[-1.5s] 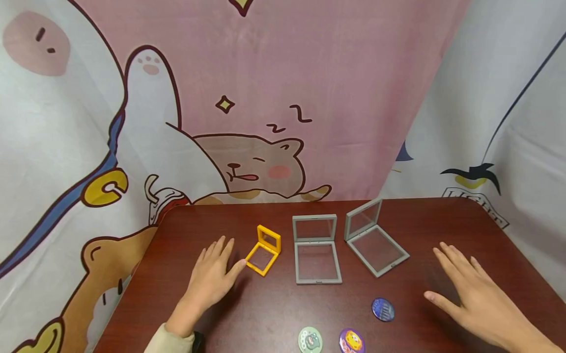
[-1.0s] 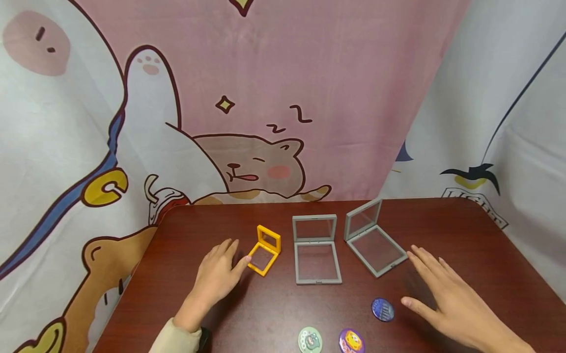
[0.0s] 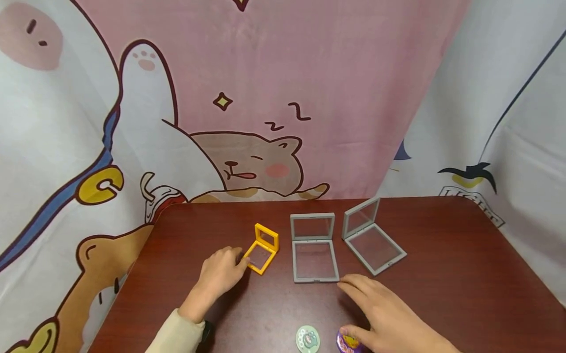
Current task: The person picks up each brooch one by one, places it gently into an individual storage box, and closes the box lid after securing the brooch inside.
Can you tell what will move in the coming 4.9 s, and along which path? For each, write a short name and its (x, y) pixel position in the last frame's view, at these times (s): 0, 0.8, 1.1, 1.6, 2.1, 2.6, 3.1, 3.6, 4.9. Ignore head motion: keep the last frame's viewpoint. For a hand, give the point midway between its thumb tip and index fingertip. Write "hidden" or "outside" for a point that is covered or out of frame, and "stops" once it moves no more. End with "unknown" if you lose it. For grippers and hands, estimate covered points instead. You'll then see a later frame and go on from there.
small yellow hinged storage box: (262, 249) (262, 249) (262, 249) (262, 250) (260, 253) (256, 256) (253, 262) (252, 266) (251, 274)
pale green round brooch: (308, 339) (308, 339) (308, 339) (307, 341) (307, 343) (303, 327) (293, 309) (287, 292) (264, 275)
left hand: (251, 258) (252, 263) (251, 264) (251, 265) (249, 270) (246, 276) (243, 282) (243, 289) (246, 299)
right hand: (345, 309) (317, 340) (317, 340) (314, 341) (316, 340) (310, 333) (295, 313) (291, 295) (268, 278)

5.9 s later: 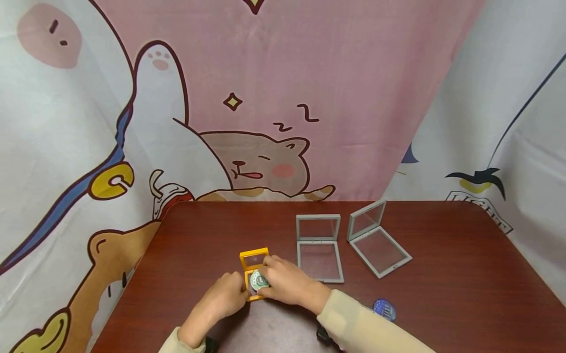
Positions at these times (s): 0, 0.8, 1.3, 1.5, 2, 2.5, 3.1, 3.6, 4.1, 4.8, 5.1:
right hand: (265, 286) (264, 286) (265, 261) (266, 253) (267, 255) (269, 262) (273, 272) (273, 279) (276, 289) (278, 295) (276, 297)

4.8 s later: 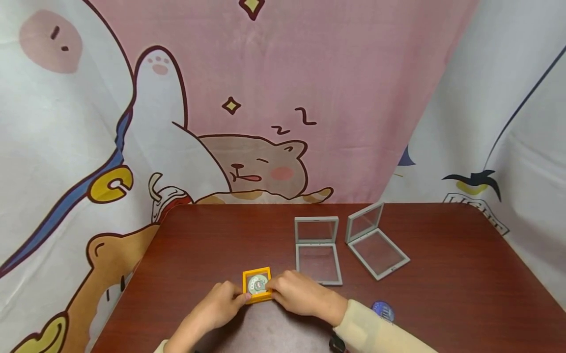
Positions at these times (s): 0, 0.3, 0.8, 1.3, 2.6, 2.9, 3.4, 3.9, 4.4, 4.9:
left hand: (255, 305) (253, 305) (253, 306) (253, 306) (252, 305) (258, 288) (276, 258) (295, 255) (309, 263) (305, 271)
right hand: (276, 297) (275, 299) (276, 301) (277, 297) (333, 296) (342, 303) (349, 326) (350, 350) outside outside

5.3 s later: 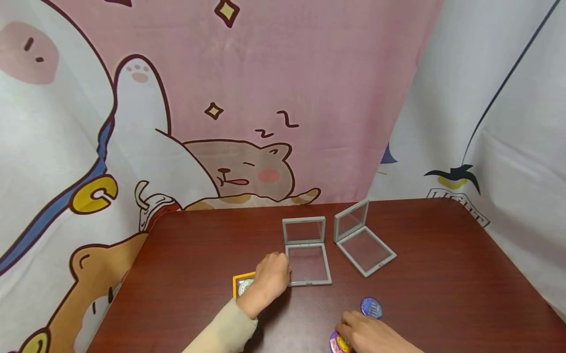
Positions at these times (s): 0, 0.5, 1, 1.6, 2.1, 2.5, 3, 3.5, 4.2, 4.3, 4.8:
gray hinged storage box: (306, 251) (306, 253) (306, 259) (306, 265) (306, 269) stops
purple and yellow round brooch: (341, 342) (343, 339) (341, 320) (330, 282) (320, 271) (315, 273) (310, 280) stops
left hand: (293, 272) (292, 274) (291, 278) (290, 284) (291, 287) (290, 289) stops
right hand: (343, 351) (344, 346) (345, 323) (337, 285) (326, 272) (320, 274) (316, 281) (315, 284) (330, 252) (331, 244) (331, 239)

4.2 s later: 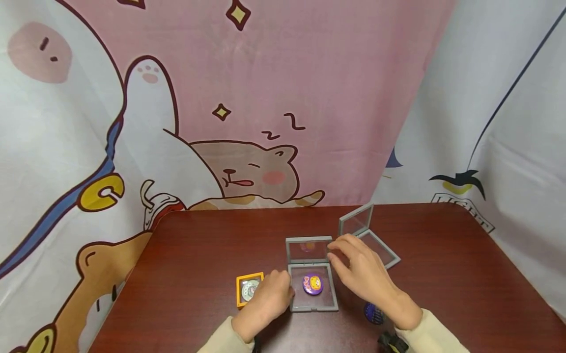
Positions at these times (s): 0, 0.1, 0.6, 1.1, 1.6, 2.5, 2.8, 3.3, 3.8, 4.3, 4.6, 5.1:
gray hinged storage box: (311, 274) (311, 274) (311, 274) (312, 277) (312, 282) (313, 285) stops
left hand: (295, 293) (295, 293) (296, 294) (296, 295) (297, 295) (296, 297) (291, 294) (291, 297) (297, 304) (299, 310) stops
right hand: (335, 254) (336, 247) (335, 241) (338, 248) (339, 259) (340, 281) (341, 286) (341, 293) (341, 298) (341, 309) (346, 313) (348, 316)

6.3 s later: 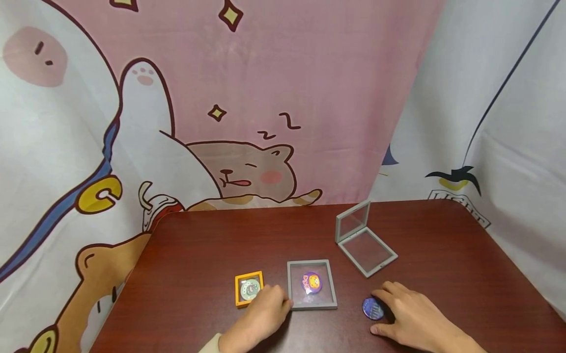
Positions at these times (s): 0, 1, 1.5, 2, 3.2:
dark blue round brooch: (373, 308) (376, 310) (381, 313) (385, 314) (394, 309)
left hand: (295, 310) (309, 282) (339, 257) (358, 261) (358, 251)
right hand: (376, 314) (378, 315) (382, 315) (386, 315) (395, 308)

